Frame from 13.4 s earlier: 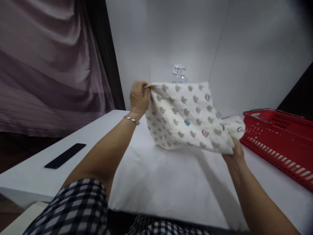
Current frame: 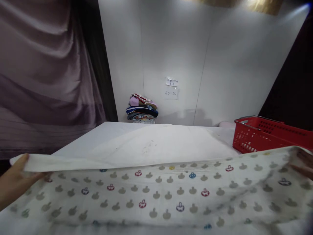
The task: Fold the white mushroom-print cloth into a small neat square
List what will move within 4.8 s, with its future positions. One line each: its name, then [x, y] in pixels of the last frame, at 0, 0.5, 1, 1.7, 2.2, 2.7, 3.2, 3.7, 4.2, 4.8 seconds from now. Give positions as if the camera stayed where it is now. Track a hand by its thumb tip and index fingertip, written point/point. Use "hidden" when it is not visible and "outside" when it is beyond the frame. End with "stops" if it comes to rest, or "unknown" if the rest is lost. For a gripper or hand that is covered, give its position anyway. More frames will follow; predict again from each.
white mushroom-print cloth: hidden [162, 170] [166, 147] [165, 143] [164, 175] [168, 181] [166, 179] [167, 174] [166, 173] [165, 171]

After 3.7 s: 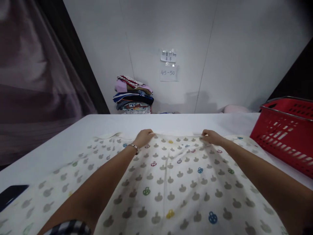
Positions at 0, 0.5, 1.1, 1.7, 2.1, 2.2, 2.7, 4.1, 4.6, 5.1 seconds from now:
white mushroom-print cloth: [164, 183] [164, 177] [163, 175] [163, 175] [163, 174] [163, 173] [162, 186] [167, 191] [173, 202] [167, 203]
left hand: [154, 133]/[153, 135] [152, 129]/[152, 130] [163, 132]/[163, 131] [166, 131]/[165, 131] [166, 129]/[165, 130] [166, 129]/[165, 128] [158, 147]/[159, 148] unknown
right hand: [204, 137]/[202, 137] [198, 132]/[198, 134] [188, 134]/[186, 132] [184, 131]/[183, 131] [185, 134]/[185, 133] [186, 135]/[185, 133] [206, 146]/[206, 146] [262, 158]/[260, 162] [279, 188]/[269, 188] [290, 208]/[280, 195]

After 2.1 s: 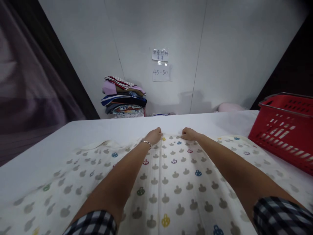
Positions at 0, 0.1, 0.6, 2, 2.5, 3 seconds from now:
white mushroom-print cloth: [160, 185] [160, 185] [160, 204] [166, 212] [173, 231] outside
left hand: [162, 134]/[161, 134] [161, 133]/[161, 132] [153, 157]/[154, 158] unknown
right hand: [183, 137]/[183, 137] [183, 138]/[182, 136] [206, 150]/[206, 150] [269, 162]/[266, 166] [297, 201]/[282, 198] [312, 226]/[298, 209]

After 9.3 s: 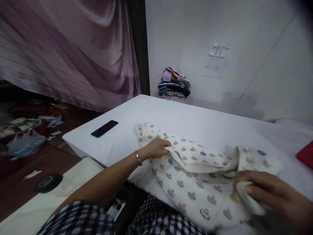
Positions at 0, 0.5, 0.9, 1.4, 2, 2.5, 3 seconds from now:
white mushroom-print cloth: [205, 180] [212, 181] [207, 180] [207, 176] [206, 178] [206, 175] [207, 173]
left hand: [169, 152]/[171, 152] [170, 155]/[175, 153] [147, 141]/[148, 136] [152, 160]/[159, 153] [158, 157]/[159, 159] [159, 143]/[162, 143] [160, 141]/[162, 138]
right hand: [242, 187]/[236, 179] [178, 159]/[174, 155] [179, 158]/[184, 167] [177, 160]/[181, 166] [180, 154]/[187, 163] [179, 157]/[186, 164] [179, 158]/[186, 165]

